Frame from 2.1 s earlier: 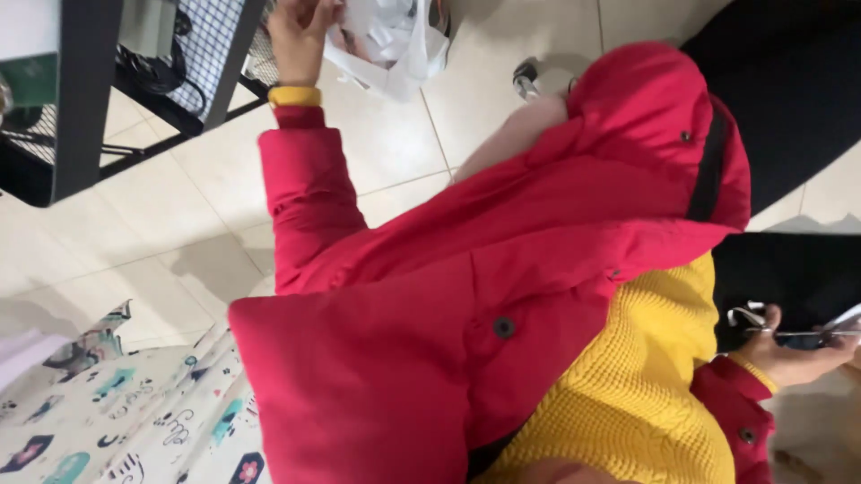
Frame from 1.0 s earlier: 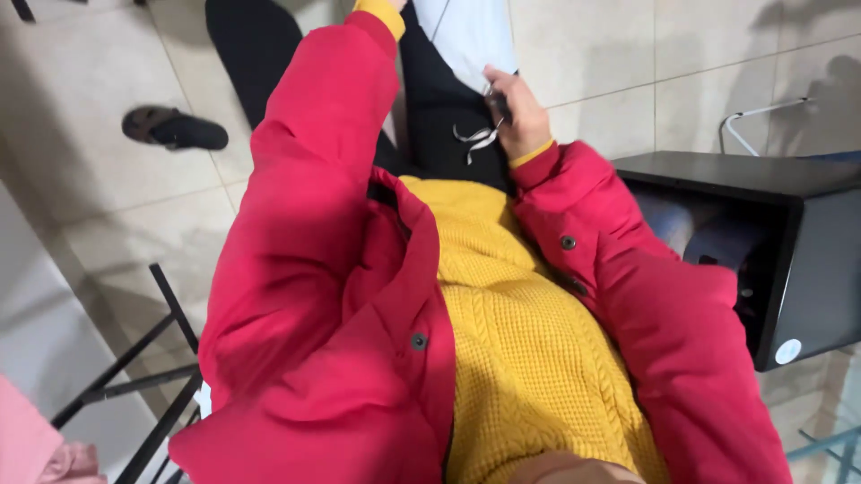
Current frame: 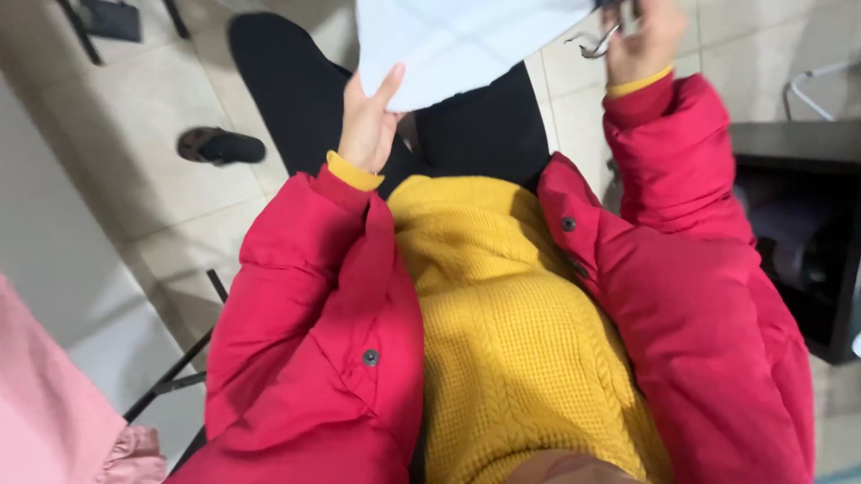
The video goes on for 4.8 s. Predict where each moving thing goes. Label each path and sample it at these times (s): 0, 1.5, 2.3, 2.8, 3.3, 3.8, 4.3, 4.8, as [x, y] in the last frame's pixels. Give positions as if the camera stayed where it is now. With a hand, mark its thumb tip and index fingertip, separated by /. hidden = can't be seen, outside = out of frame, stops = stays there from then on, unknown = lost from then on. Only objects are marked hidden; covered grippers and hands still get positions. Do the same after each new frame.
metal scissors: hidden [503, 118] [507, 114] [503, 113] [499, 109] [500, 107] [496, 105] [492, 99]
white fabric piece: [457, 40] [436, 87] stops
left hand: [387, 62]/[385, 38] [458, 110]/[467, 119] stops

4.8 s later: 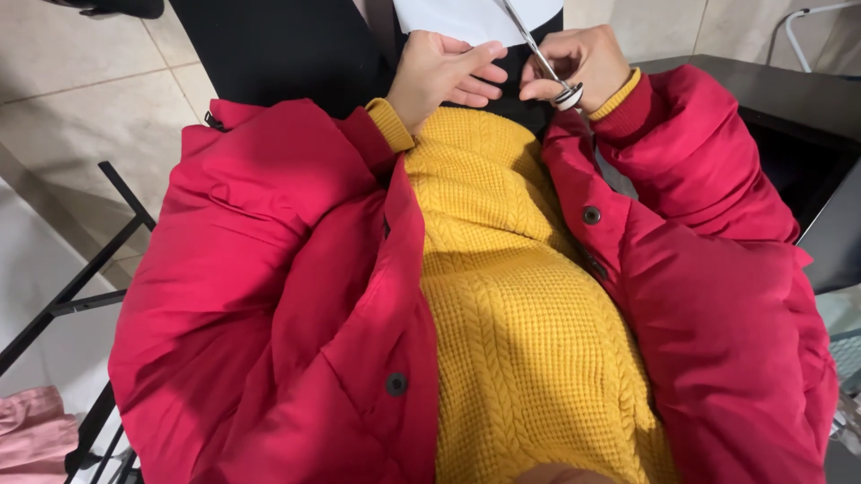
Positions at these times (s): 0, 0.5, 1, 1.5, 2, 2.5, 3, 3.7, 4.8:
metal scissors: [530, 42] [530, 41] [532, 43] [530, 35] [531, 35] [529, 28] [527, 24] [602, 51] [610, 75]
white fabric piece: [474, 17] [472, 18] [473, 21] [472, 22] [466, 25] [464, 24] [466, 23] [486, 14] [511, 44]
left hand: [495, 49]/[501, 59] [494, 50]/[501, 59] [496, 51]/[502, 59] [499, 55]/[504, 66] [500, 55]/[503, 67] [500, 56]/[502, 70] [501, 58]/[503, 74] [464, 56]/[468, 42] [494, 125]/[494, 106]
right hand: [522, 96]/[533, 82] [524, 94]/[536, 82] [525, 97]/[543, 85] [518, 82]/[534, 67] [517, 79]/[539, 68] [513, 70]/[532, 62] [505, 58]/[527, 58] [558, 75]/[578, 42] [593, 108]/[604, 73]

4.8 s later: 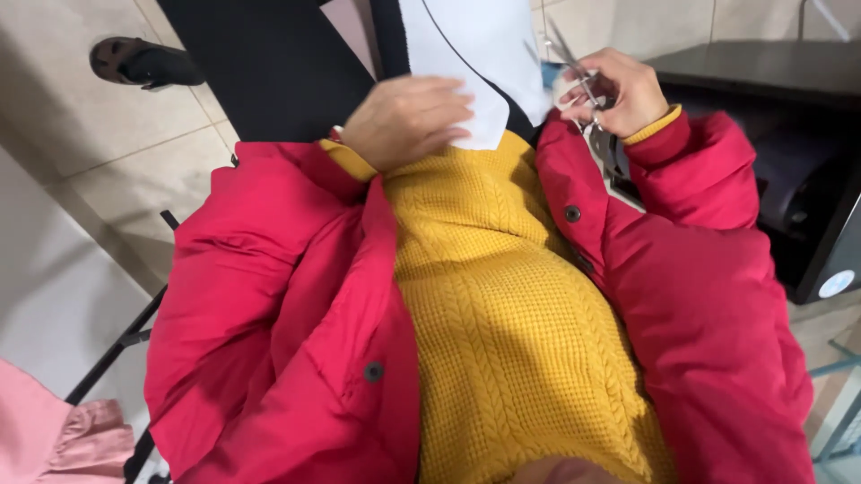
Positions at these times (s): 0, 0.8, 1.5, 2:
metal scissors: [579, 75] [518, 95] [513, 87] [513, 87]
left hand: [465, 138]/[463, 119] [443, 120]/[471, 109] [445, 127]/[463, 111] [440, 131]/[461, 112]
right hand: [567, 109]/[573, 74] [523, 144]/[527, 119] [515, 139]/[521, 116] [514, 135]/[520, 117]

